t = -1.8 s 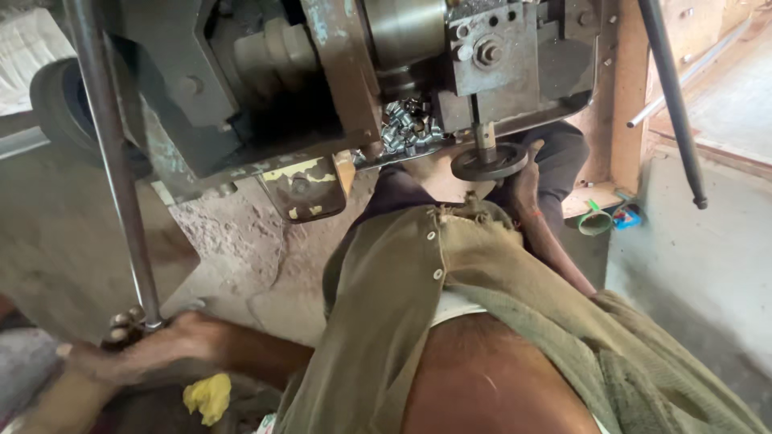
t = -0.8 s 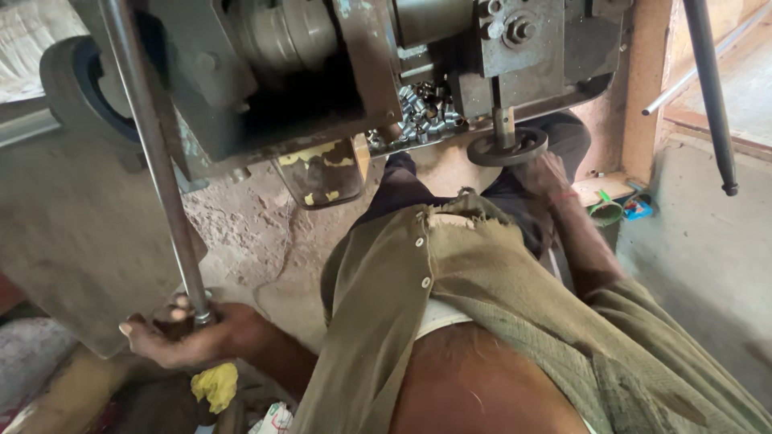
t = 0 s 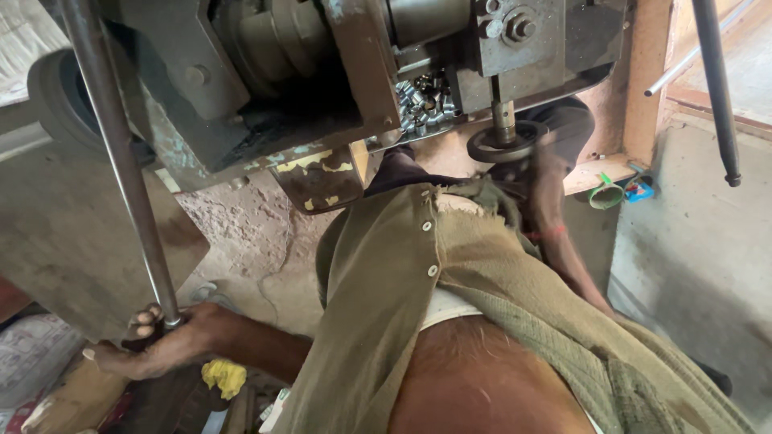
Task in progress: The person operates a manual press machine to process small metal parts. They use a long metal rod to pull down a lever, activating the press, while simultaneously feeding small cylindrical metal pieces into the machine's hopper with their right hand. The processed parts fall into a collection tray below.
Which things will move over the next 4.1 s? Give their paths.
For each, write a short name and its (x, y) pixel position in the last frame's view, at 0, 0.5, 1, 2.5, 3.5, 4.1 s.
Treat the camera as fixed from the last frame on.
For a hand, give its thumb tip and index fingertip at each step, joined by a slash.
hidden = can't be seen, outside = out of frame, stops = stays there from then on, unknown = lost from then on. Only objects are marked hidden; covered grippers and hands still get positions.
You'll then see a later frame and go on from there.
left hand: (137, 327)/(94, 351) (98, 355)/(99, 328) (147, 312)/(91, 344) (101, 364)/(93, 332) (157, 306)/(94, 353) (114, 359)/(79, 356)
right hand: (538, 147)/(512, 160) (573, 123)/(528, 134) (495, 151)/(481, 164) (575, 127)/(538, 151) (516, 155)/(505, 151) (487, 168)/(480, 164)

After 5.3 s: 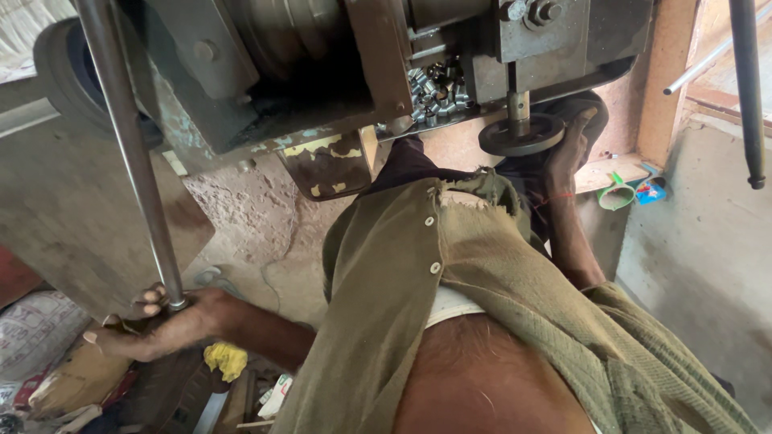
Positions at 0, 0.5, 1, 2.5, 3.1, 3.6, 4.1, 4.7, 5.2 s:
left hand: (106, 337)/(103, 315) (174, 297)/(96, 330) (150, 311)/(103, 339) (119, 341)/(100, 322) (167, 320)/(80, 345) (166, 312)/(96, 339) (143, 306)/(90, 333) (98, 339)/(97, 312) (108, 336)/(82, 329)
right hand: (590, 110)/(550, 116) (501, 142)/(496, 138) (514, 146)/(513, 135) (587, 111)/(551, 114) (524, 151)/(518, 147) (497, 157)/(488, 145) (500, 152)/(495, 150) (588, 115)/(553, 116) (509, 138)/(496, 146)

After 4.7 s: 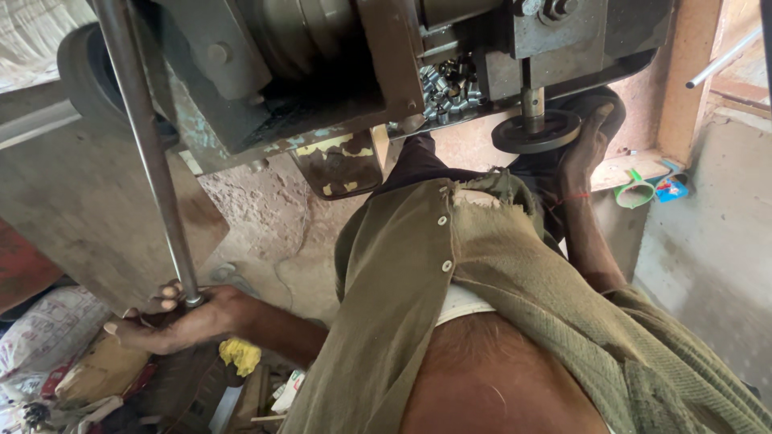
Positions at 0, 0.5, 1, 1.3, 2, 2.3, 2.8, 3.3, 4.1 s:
left hand: (121, 335)/(120, 309) (130, 332)/(107, 325) (180, 291)/(120, 320) (157, 312)/(120, 334) (123, 332)/(120, 306) (122, 333)/(126, 302) (133, 326)/(120, 311) (141, 326)/(113, 309) (135, 326)/(110, 322)
right hand: (607, 113)/(570, 115) (523, 138)/(510, 145) (505, 157)/(502, 156) (512, 148)/(517, 139) (581, 125)/(551, 138) (604, 108)/(567, 114) (607, 104)/(558, 112) (546, 141)/(536, 136) (541, 148)/(530, 147)

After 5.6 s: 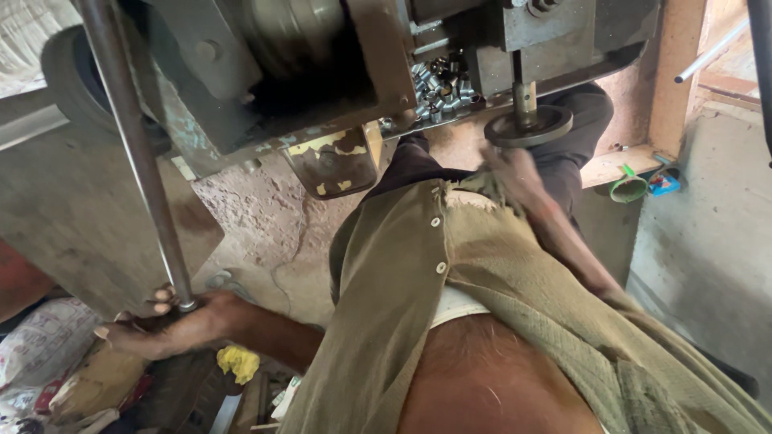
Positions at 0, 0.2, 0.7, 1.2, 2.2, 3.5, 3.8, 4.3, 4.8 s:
left hand: (129, 329)/(97, 324) (166, 307)/(108, 326) (162, 299)/(122, 336) (153, 307)/(111, 334) (121, 341)/(92, 323) (161, 304)/(108, 336) (148, 304)/(107, 336) (126, 341)/(95, 331) (129, 338)/(96, 330)
right hand: (506, 141)/(498, 138) (540, 128)/(530, 123) (525, 141)/(527, 126) (512, 146)/(507, 139) (598, 106)/(557, 109) (530, 145)/(516, 140) (508, 150)/(500, 156) (597, 108)/(560, 117) (599, 110)/(569, 110)

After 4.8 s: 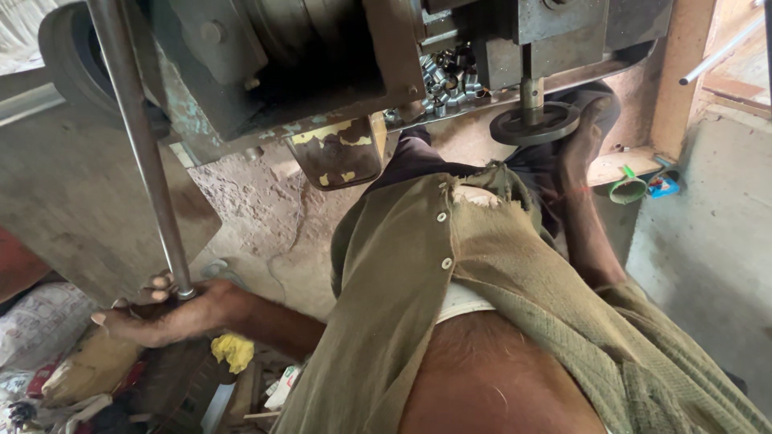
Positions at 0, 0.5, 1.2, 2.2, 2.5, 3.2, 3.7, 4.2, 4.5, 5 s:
left hand: (127, 323)/(94, 314) (205, 290)/(108, 316) (148, 288)/(102, 320) (145, 306)/(103, 315) (147, 291)/(106, 317) (164, 281)/(115, 322) (146, 285)/(105, 317) (121, 327)/(101, 303) (126, 316)/(99, 303) (149, 312)/(103, 318)
right hand: (608, 106)/(578, 106) (536, 140)/(532, 132) (528, 147)/(515, 132) (609, 103)/(566, 105) (592, 117)/(552, 120) (522, 143)/(522, 133) (545, 136)/(535, 128) (608, 109)/(568, 112) (610, 106)/(568, 108) (550, 132)/(528, 133)

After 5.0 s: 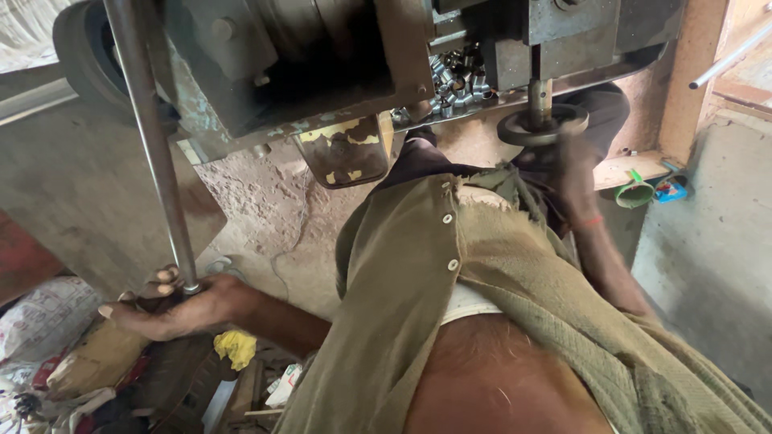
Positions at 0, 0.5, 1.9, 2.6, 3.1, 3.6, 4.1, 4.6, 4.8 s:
left hand: (154, 305)/(108, 310) (153, 292)/(104, 307) (125, 316)/(117, 295) (150, 312)/(100, 305) (169, 277)/(122, 314) (143, 306)/(102, 309) (141, 309)/(107, 306) (130, 314)/(103, 300) (149, 296)/(110, 308)
right hand: (557, 132)/(534, 132) (520, 155)/(514, 158) (615, 106)/(574, 108) (525, 133)/(518, 135) (532, 126)/(529, 110) (536, 135)/(531, 131) (615, 106)/(593, 95) (614, 96)/(580, 94) (594, 115)/(563, 111)

